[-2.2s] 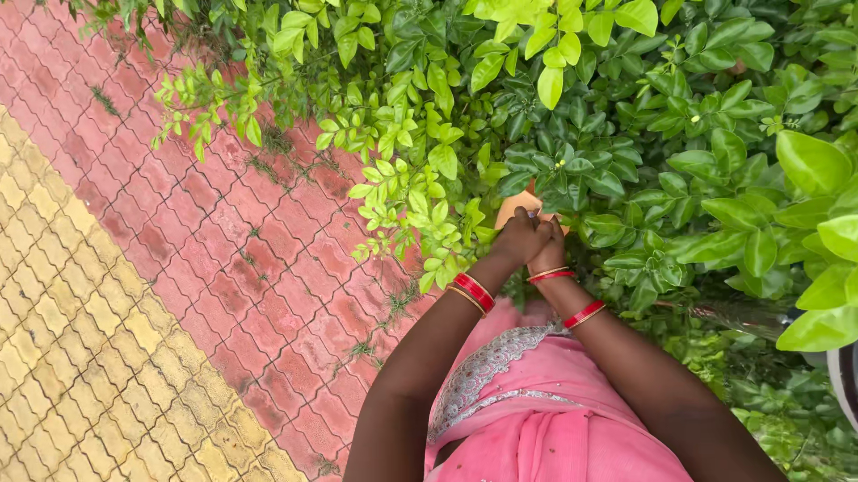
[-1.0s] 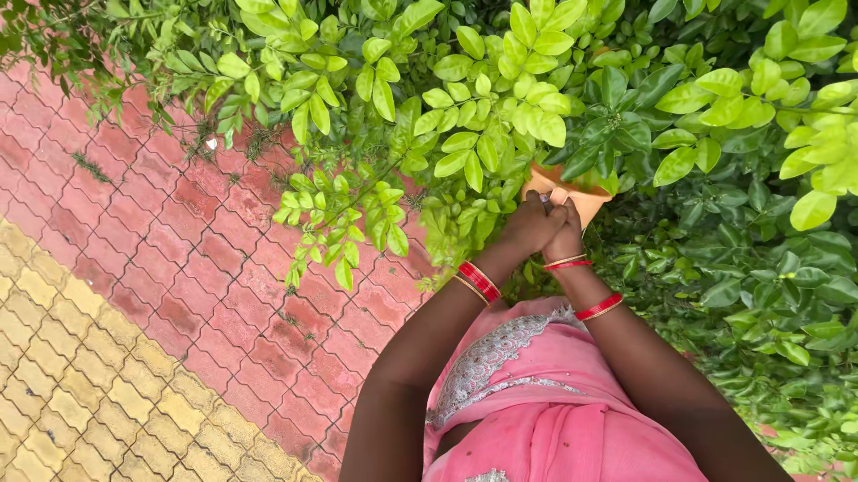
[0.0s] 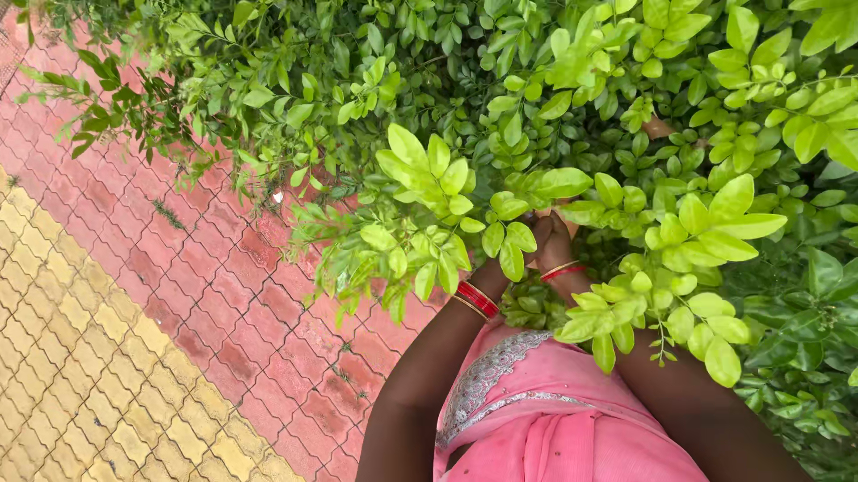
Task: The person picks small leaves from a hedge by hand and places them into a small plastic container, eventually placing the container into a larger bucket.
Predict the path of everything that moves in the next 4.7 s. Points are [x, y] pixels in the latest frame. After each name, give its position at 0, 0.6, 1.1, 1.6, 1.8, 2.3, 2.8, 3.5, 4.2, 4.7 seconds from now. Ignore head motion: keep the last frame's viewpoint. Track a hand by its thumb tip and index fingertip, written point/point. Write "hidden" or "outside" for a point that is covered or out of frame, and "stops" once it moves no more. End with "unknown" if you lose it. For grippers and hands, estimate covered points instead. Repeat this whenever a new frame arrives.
orange plastic mug: [555, 214] [493, 182] [421, 149] [397, 123] [374, 110] [328, 63] [294, 42] [224, 18] outside outside
left hand: [549, 231]/[538, 211] [483, 216]/[477, 205] [427, 170]/[420, 167] [384, 151]/[385, 148] [360, 136]/[362, 135] [324, 69]/[329, 72] [286, 41]/[296, 58] [205, 20]/[219, 26] outside outside
right hand: [546, 209]/[540, 198] [493, 200]/[482, 196] [433, 161]/[419, 159] [391, 127]/[379, 120] [383, 108]/[367, 98] [346, 75]/[335, 71] [298, 46]/[291, 43] [223, 34]/[225, 26] outside outside

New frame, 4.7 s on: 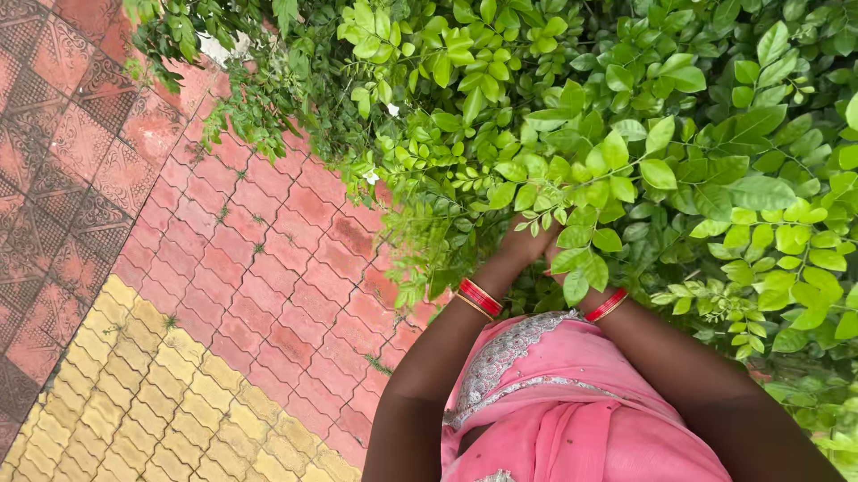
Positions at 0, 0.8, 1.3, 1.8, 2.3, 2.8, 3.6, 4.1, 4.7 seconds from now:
orange plastic mug: [564, 207] [466, 160] [400, 105] [389, 95] [305, 20] outside [250, 18] [271, 23] [356, 79]
left hand: [562, 229]/[561, 212] [447, 178]/[441, 173] [383, 117]/[378, 118] [377, 88]/[378, 77] [300, 39]/[311, 39] outside/[225, 9] [238, 18]/[256, 31] [276, 35]/[292, 45] [369, 93]/[379, 110]
right hand: [550, 227]/[547, 222] [450, 176]/[452, 173] [383, 119]/[385, 110] [374, 72]/[360, 64] [301, 49]/[302, 36] [219, 14]/[225, 12] [255, 43]/[279, 40] [275, 37]/[280, 38] [354, 82]/[356, 86]

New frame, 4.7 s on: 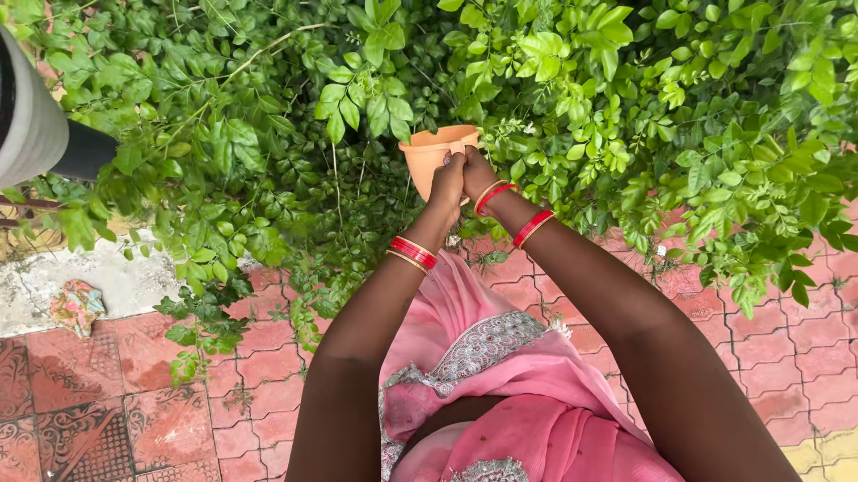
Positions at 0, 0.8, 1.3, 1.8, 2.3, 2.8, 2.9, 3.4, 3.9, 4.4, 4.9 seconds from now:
orange plastic mug: [438, 157] [540, 139] [583, 134] [669, 121] [713, 128] [762, 115] [779, 112] [812, 103] [853, 89] outside outside
left hand: [460, 156]/[469, 165] [580, 143]/[578, 159] [619, 148]/[617, 156] [706, 135]/[704, 139] [749, 140]/[744, 146] [796, 129]/[792, 134] [810, 124]/[799, 125] [846, 118]/[843, 122] outside outside outside
right hand: [448, 156]/[446, 160] [562, 144]/[559, 140] [600, 149]/[600, 143] [686, 132]/[682, 130] [728, 138]/[723, 137] [781, 130]/[775, 120] [792, 129]/[787, 121] [822, 120]/[817, 120] outside outside outside

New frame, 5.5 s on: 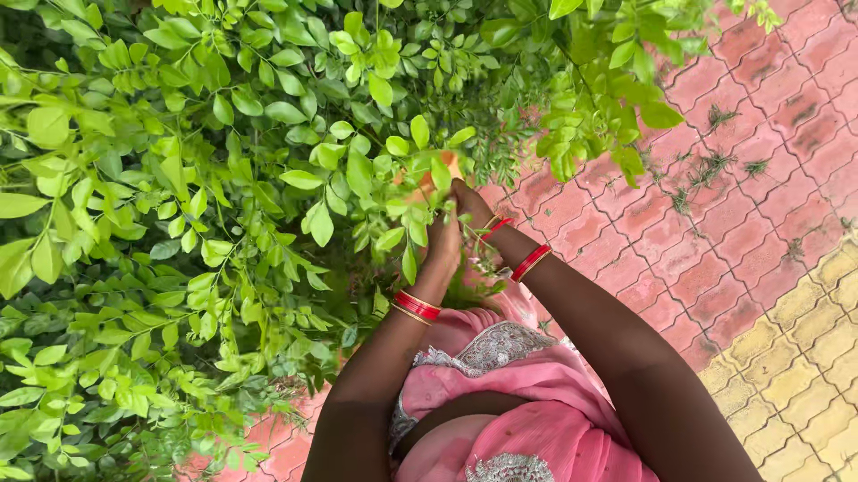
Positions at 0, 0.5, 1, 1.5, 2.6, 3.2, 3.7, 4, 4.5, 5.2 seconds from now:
orange plastic mug: [432, 183] [486, 132] [544, 66] outside outside outside outside outside outside outside
left hand: [450, 196]/[447, 191] [517, 133]/[525, 141] [573, 82]/[566, 86] outside/[631, 12] outside outside outside outside outside outside
right hand: [437, 209]/[437, 191] [504, 133]/[502, 129] [564, 87]/[562, 80] [633, 4]/[630, 3] outside outside outside outside outside outside

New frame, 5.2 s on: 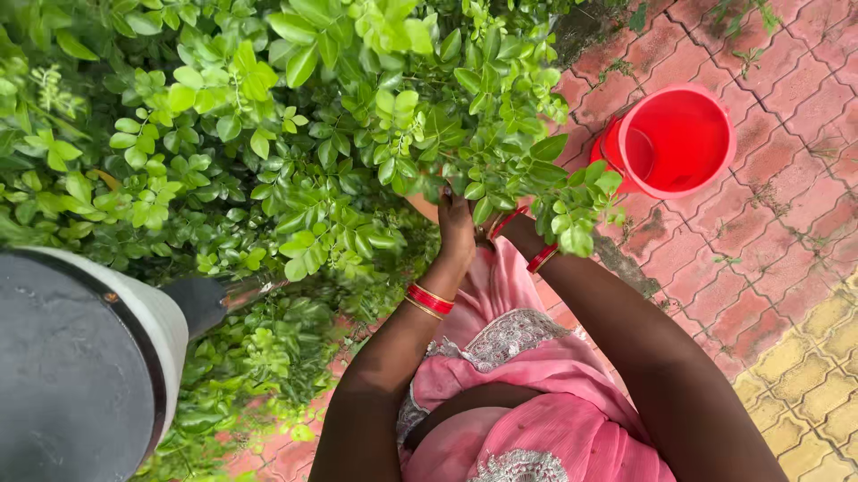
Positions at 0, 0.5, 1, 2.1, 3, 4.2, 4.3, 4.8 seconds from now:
orange plastic mug: [433, 191] [485, 118] [505, 81] outside outside outside outside outside
left hand: [457, 185]/[467, 179] [484, 157]/[491, 154] [528, 90]/[531, 91] outside outside outside outside outside
right hand: [477, 195]/[476, 186] [480, 123]/[471, 128] [517, 93]/[525, 90] outside outside outside outside outside

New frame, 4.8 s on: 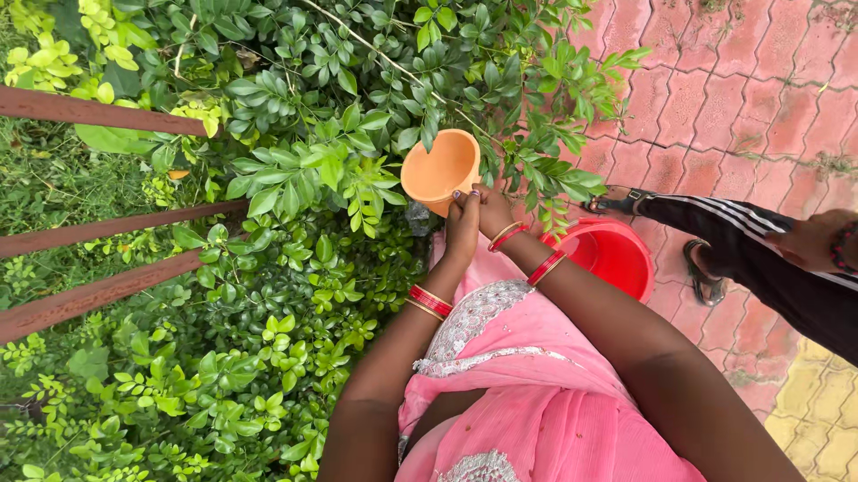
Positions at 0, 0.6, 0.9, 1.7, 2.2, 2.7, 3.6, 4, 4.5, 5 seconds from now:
orange plastic mug: [441, 171] [637, 291] [610, 305] [579, 266] [611, 252] [415, 152] [494, 22] outside outside outside
left hand: [473, 193]/[478, 202] [480, 311]/[476, 314] [467, 333]/[456, 342] [439, 357]/[438, 368] [454, 285]/[461, 288] [440, 203]/[464, 188] [526, 36]/[534, 34] outside/[574, 0] outside outside
right hand: [458, 194]/[471, 208] [642, 317]/[628, 321] [609, 310]/[596, 319] [571, 276]/[562, 277] [617, 292]/[598, 291] [445, 189]/[454, 197] [511, 48]/[531, 57] outside outside outside

